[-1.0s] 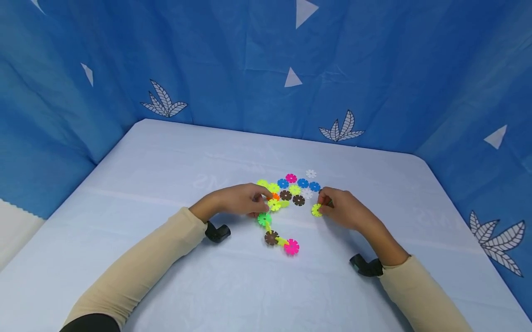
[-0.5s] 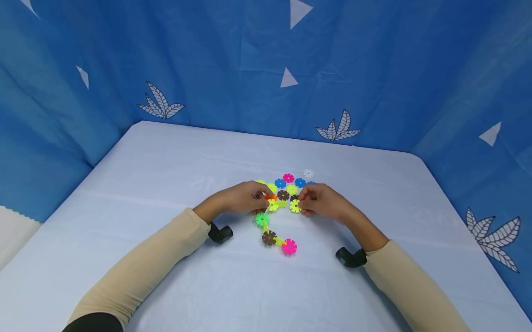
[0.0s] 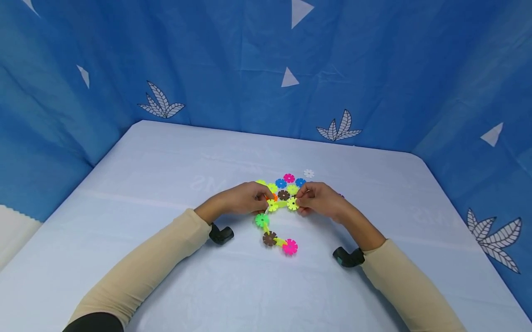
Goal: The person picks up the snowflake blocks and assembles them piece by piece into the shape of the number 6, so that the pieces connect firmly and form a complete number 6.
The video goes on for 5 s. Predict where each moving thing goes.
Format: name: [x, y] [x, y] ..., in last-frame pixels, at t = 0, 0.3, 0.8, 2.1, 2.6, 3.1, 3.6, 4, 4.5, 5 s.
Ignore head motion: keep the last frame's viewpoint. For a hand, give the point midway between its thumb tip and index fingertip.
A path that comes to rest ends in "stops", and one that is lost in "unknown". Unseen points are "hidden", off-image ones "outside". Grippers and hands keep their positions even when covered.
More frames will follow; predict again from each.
yellow snowflake block: [293, 204] [290, 202] [288, 203] [285, 202] [284, 203] [284, 201] [283, 201] [282, 202] [282, 202] [276, 200]
right hand: [296, 202] [294, 201] [293, 204] [299, 203] [299, 207] [299, 207] [294, 208] [293, 208] [292, 207] [318, 199]

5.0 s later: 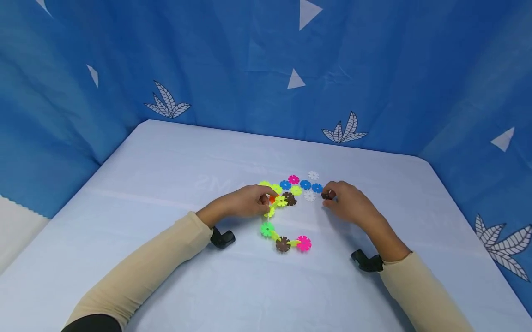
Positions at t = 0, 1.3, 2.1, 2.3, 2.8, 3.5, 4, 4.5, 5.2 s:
multicolored snowflake block chain: [268, 230] [270, 237] [270, 237] [270, 237] [270, 237] [271, 237] [271, 237] [273, 238] [275, 243]
purple snowflake block: [346, 201] [346, 201] [346, 201] [346, 201] [346, 201] [349, 204] [341, 210] [311, 210] [304, 208]
left hand: [273, 205] [276, 207] [277, 206] [278, 207] [278, 207] [279, 207] [281, 205] [280, 208] [285, 214]
right hand: [323, 201] [306, 206] [300, 205] [300, 205] [299, 205] [349, 204] [342, 211] [315, 213] [306, 214]

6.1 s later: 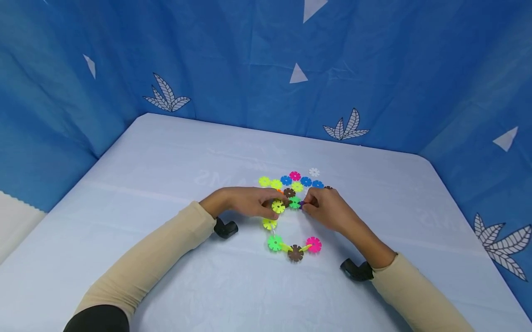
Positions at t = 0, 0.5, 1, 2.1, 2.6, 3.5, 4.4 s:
multicolored snowflake block chain: [275, 243] [275, 245] [275, 246] [275, 246] [275, 249] [276, 256] [277, 257]
yellow snowflake block: [278, 207] [273, 212] [273, 210] [272, 212] [270, 212] [265, 217] [264, 219]
brown snowflake block: [287, 203] hidden hidden hidden [279, 209] [273, 211] [272, 212]
green snowflake block: [294, 203] [290, 203] [289, 203] [288, 203] [287, 206] [281, 208] [280, 209]
purple snowflake block: [302, 204] [298, 206] [300, 206] [298, 206] [297, 208] [290, 209] [289, 210]
white snowflake block: hidden hidden [313, 192] [308, 212] [307, 212] [299, 213] [296, 213]
right hand: [304, 210] [299, 213] [310, 196] [311, 211] [310, 210] [303, 212] [300, 212]

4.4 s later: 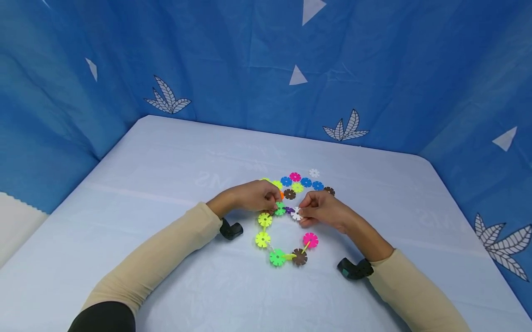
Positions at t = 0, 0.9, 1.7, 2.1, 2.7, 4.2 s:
green snowflake block: [280, 209] [279, 209] [278, 208] [278, 211] [273, 212] [270, 213]
brown snowflake block: [289, 194] [289, 194] [311, 213] [304, 218] [298, 215] [295, 212]
right hand: [301, 213] [292, 195] [317, 220] [310, 225] [303, 224] [299, 221]

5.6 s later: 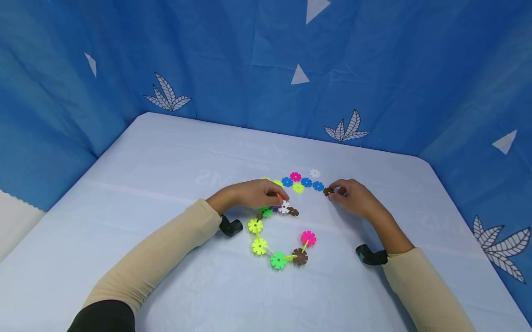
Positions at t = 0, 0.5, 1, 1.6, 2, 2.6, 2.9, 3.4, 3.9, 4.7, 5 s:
brown snowflake block: [328, 192] [315, 213] [305, 220] [303, 215] [300, 215] [297, 214] stops
blue snowflake block: [318, 186] [318, 186] [318, 186] [318, 186] [318, 186] [318, 186] [318, 186] [318, 186] [317, 185] [321, 201] [312, 216]
left hand: [285, 203] [283, 201] [284, 204] [282, 205] [281, 205] [280, 204] [280, 205] [276, 206] stops
right hand: [331, 194] [317, 213] [306, 218] [305, 215] [302, 215] [300, 214] [300, 214] [297, 211] [314, 195] [323, 203] [316, 218]

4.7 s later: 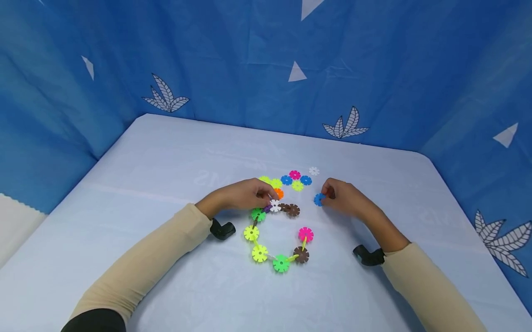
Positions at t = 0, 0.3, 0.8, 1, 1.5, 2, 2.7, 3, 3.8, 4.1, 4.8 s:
multicolored snowflake block chain: [281, 264] [281, 264] [282, 263] [283, 266] [287, 269] [290, 270] [292, 271] [293, 271] [302, 259] [303, 256] [304, 254]
yellow snowflake block: [251, 233] [251, 233] [252, 233] [253, 236] [255, 241] [254, 246] [255, 248] [255, 248] [261, 250] stops
brown snowflake block: [254, 224] [255, 223] [256, 224] [256, 226] [257, 230] [256, 235] [256, 237] [256, 237] [259, 239] stops
green snowflake block: [258, 215] [259, 215] [259, 216] [259, 217] [259, 221] [257, 225] [256, 227] stops
purple snowflake block: [267, 208] [267, 208] [268, 209] [268, 209] [266, 214] [263, 216] stops
blue snowflake block: [319, 199] [311, 214] [302, 218] [300, 218] [298, 213] stops
right hand: [322, 201] [315, 216] [306, 223] [305, 223] [302, 218] [297, 216] [296, 217] [304, 226] [309, 220] [307, 217] [304, 216]

